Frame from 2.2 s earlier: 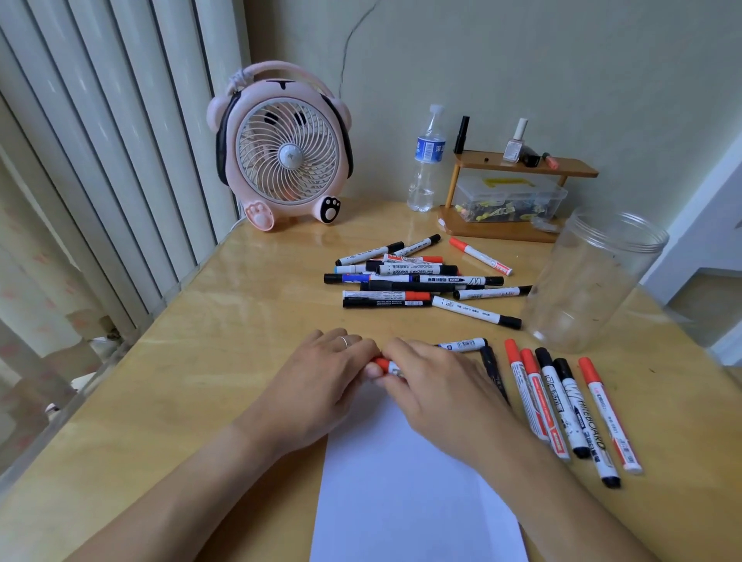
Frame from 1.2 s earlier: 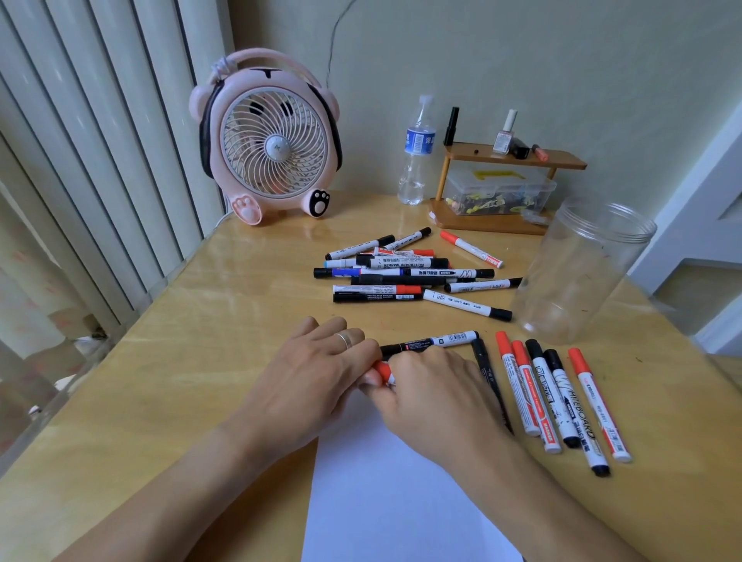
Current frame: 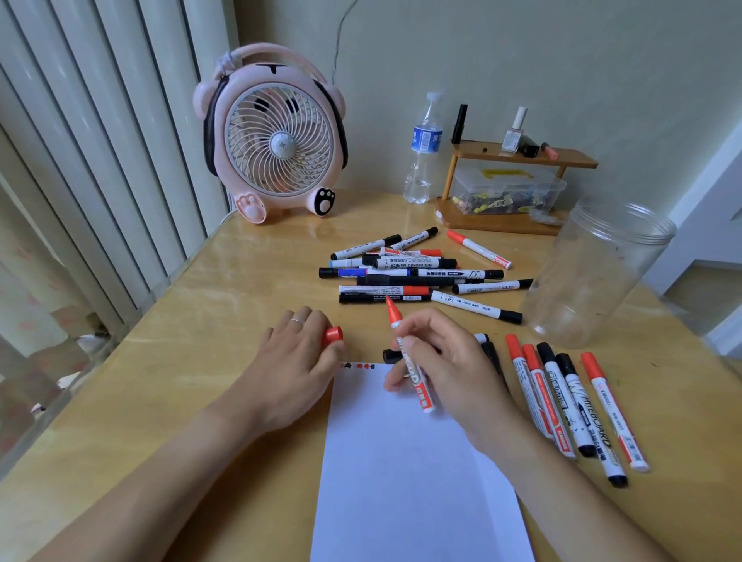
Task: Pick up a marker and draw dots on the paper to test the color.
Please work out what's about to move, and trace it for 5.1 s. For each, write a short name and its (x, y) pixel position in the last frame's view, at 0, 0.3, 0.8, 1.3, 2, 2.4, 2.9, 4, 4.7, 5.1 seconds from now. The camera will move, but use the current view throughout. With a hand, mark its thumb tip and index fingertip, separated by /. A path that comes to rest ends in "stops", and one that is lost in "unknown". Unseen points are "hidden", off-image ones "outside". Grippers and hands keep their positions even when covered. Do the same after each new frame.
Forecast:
red whiteboard marker: (410, 359) (422, 339) (432, 348) (428, 350) (427, 351) (428, 352) (426, 352) (444, 345) (391, 346) (403, 365)
left hand: (342, 342)/(325, 348) (372, 404)/(335, 355) (373, 406)/(336, 356) (378, 386)/(344, 363) (376, 410)/(377, 340) (377, 409)/(382, 345) (377, 409)/(378, 358) (337, 344)/(354, 340) (351, 341)/(361, 346) (359, 353)/(353, 368)
right hand: (414, 342)/(397, 336) (394, 342)/(393, 331) (400, 348)/(413, 361) (402, 353)/(414, 361) (401, 355)/(410, 363) (404, 355)/(413, 362) (401, 354)/(411, 361) (405, 339)/(412, 349) (413, 345)/(408, 343) (388, 374)/(399, 366)

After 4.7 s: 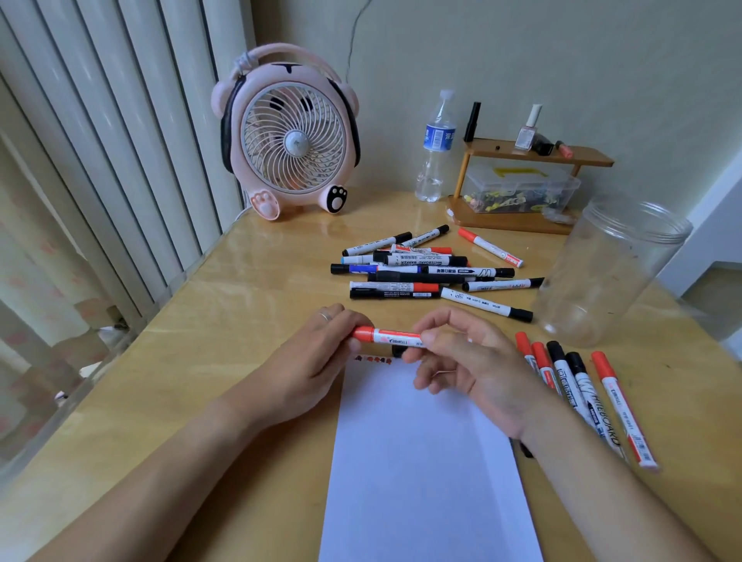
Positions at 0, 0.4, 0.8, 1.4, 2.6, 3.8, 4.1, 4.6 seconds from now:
red whiteboard marker: (400, 338) (408, 359) (386, 359) (480, 378) (484, 359) stops
black and white marker: (400, 351) (400, 351) (400, 351) (400, 351) (394, 338) (385, 346) (422, 323) (451, 302)
left hand: (361, 335)/(371, 340) (368, 346)/(362, 361) (371, 343)/(368, 355) (365, 347)/(374, 317) (373, 328)/(380, 337) (370, 324)/(364, 343) (351, 337)/(346, 339) (381, 384)/(378, 320)
right hand: (422, 340)/(417, 337) (397, 368)/(407, 360) (400, 347)/(413, 388) (456, 349)/(468, 338) (406, 342)/(397, 337) (374, 346)/(401, 353) (432, 322)/(430, 340) (417, 335)/(408, 314)

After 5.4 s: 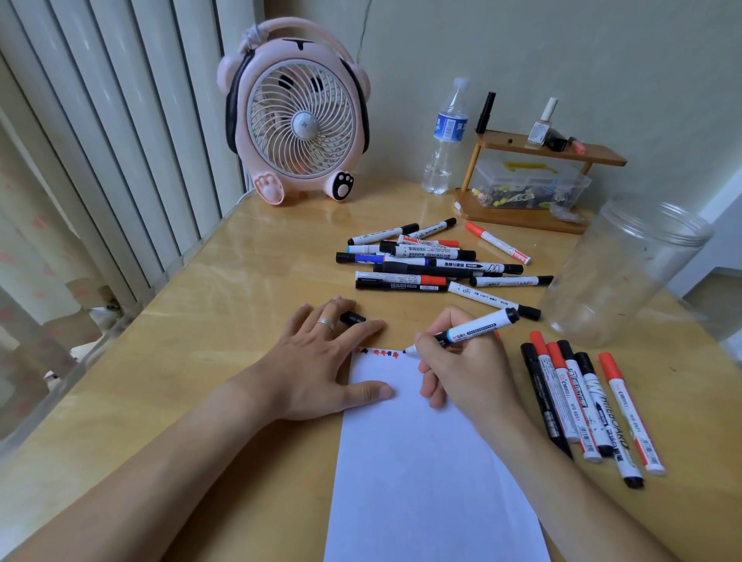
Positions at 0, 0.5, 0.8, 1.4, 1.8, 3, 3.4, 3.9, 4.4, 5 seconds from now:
black and white marker: (464, 331) (460, 333) (458, 333) (463, 331) (468, 330) (425, 334) (420, 348) (418, 349) (453, 353) outside
left hand: (387, 387)/(383, 318) (387, 385)/(383, 317) (389, 385)/(388, 318) (389, 385)/(388, 319) (335, 321)/(367, 307) (370, 330)/(375, 329) (370, 340)/(367, 349) (370, 336)/(363, 343) (400, 349)/(400, 344) (625, 494)/(635, 494)
right hand: (421, 338)/(431, 347) (420, 341)/(425, 347) (418, 342)/(424, 348) (420, 338)/(427, 345) (424, 334)/(429, 343) (430, 334)/(420, 325) (411, 360)/(421, 349) (408, 348)/(419, 358) (459, 357)/(465, 363) outside

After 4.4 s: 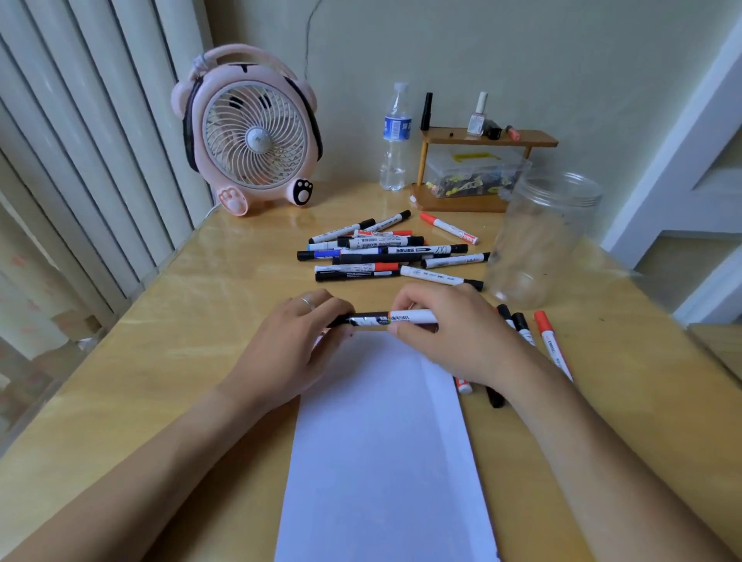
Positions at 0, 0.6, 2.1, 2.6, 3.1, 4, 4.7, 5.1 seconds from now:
black and white marker: (388, 317) outside hidden hidden hidden hidden hidden hidden
slim black marker: (357, 275) (357, 275) (357, 275) (357, 275) (364, 274) (359, 324) (387, 304) (407, 282)
left hand: (347, 322)/(349, 319) (534, 414)/(546, 415) (703, 455)/(695, 413) (327, 301)/(337, 284) (323, 282)/(331, 271) (343, 326)/(353, 325) (318, 302)/(319, 306) (308, 307)/(316, 309)
right hand: (396, 322)/(400, 326) outside outside (413, 324)/(409, 331) (436, 323)/(435, 333) (355, 322)/(365, 328) (394, 312)/(392, 301) (388, 299)/(381, 289)

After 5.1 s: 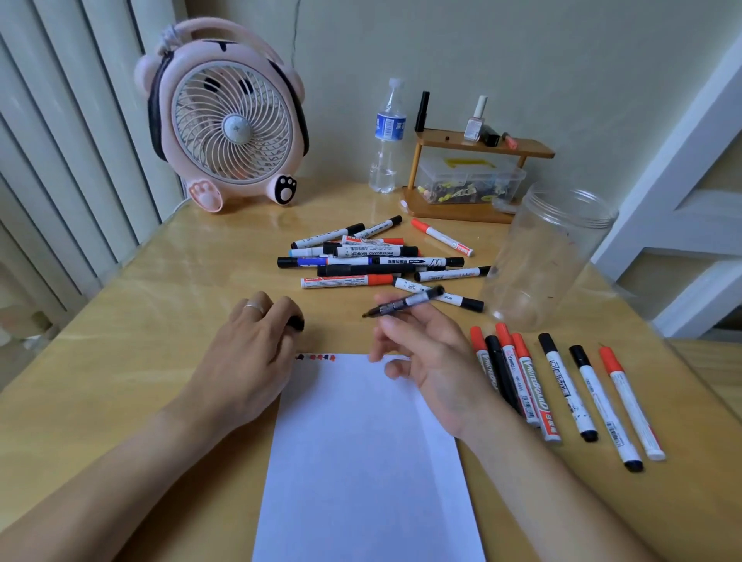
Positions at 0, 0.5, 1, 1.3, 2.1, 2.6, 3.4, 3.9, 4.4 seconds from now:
slim black marker: (403, 304) (404, 334) (399, 338) (398, 339) (399, 338) (400, 337) (404, 336) (401, 339) (372, 344)
left hand: (289, 328)/(297, 329) (301, 327)/(296, 341) (332, 381)/(336, 326) (337, 393)/(339, 340) (337, 393)/(333, 350) (336, 392)/(332, 350) (268, 346)/(300, 321) (304, 341)/(314, 332) (318, 349)/(326, 339)
right hand: (382, 323)/(373, 311) (361, 338)/(365, 342) (357, 339)/(374, 351) (355, 343)/(372, 352) (355, 343)/(372, 353) (356, 341)/(373, 351) (357, 336)/(371, 345) (372, 328)/(376, 329) (352, 337)/(363, 345)

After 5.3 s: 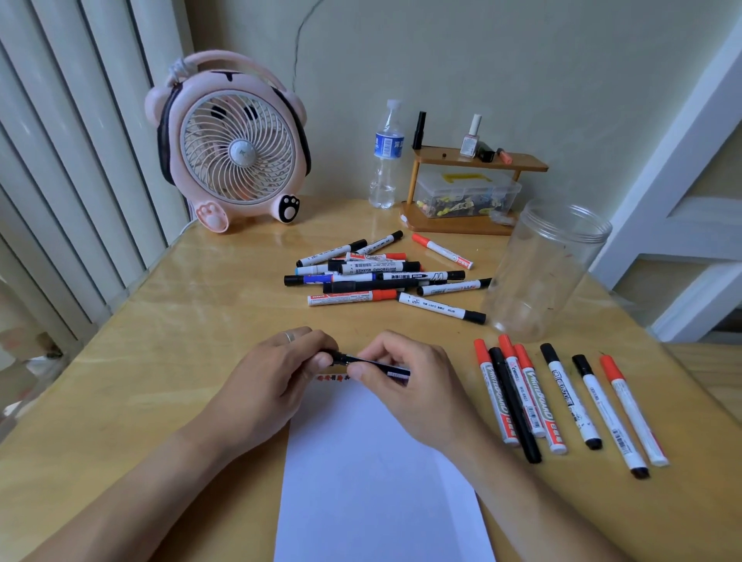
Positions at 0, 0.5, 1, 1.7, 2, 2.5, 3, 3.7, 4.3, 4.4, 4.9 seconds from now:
slim black marker: (369, 365) (353, 363) (418, 349) (473, 384) stops
white marker with black ends: (441, 308) (441, 308) (441, 308) (421, 302) (425, 316) (399, 321) (362, 346) (348, 364) (343, 371) (345, 372) (352, 369)
left hand: (329, 347)/(333, 361) (338, 353)/(343, 366) (315, 346)/(325, 338) (306, 353)/(322, 353) (304, 354)/(321, 352) (331, 352)/(345, 327) (340, 355)/(333, 361) (338, 353)/(326, 372) (336, 361)/(321, 385) (337, 360)/(323, 384) (339, 354)/(329, 370)
right hand: (357, 367)/(364, 375) (359, 352)/(382, 392) (415, 352)/(425, 341) (442, 322)/(435, 285) (447, 328)/(439, 315) (398, 320)/(415, 304) (366, 345)/(379, 342) (334, 366)/(353, 360) (332, 374)/(356, 374) (331, 380)/(349, 368) (333, 370)/(370, 379)

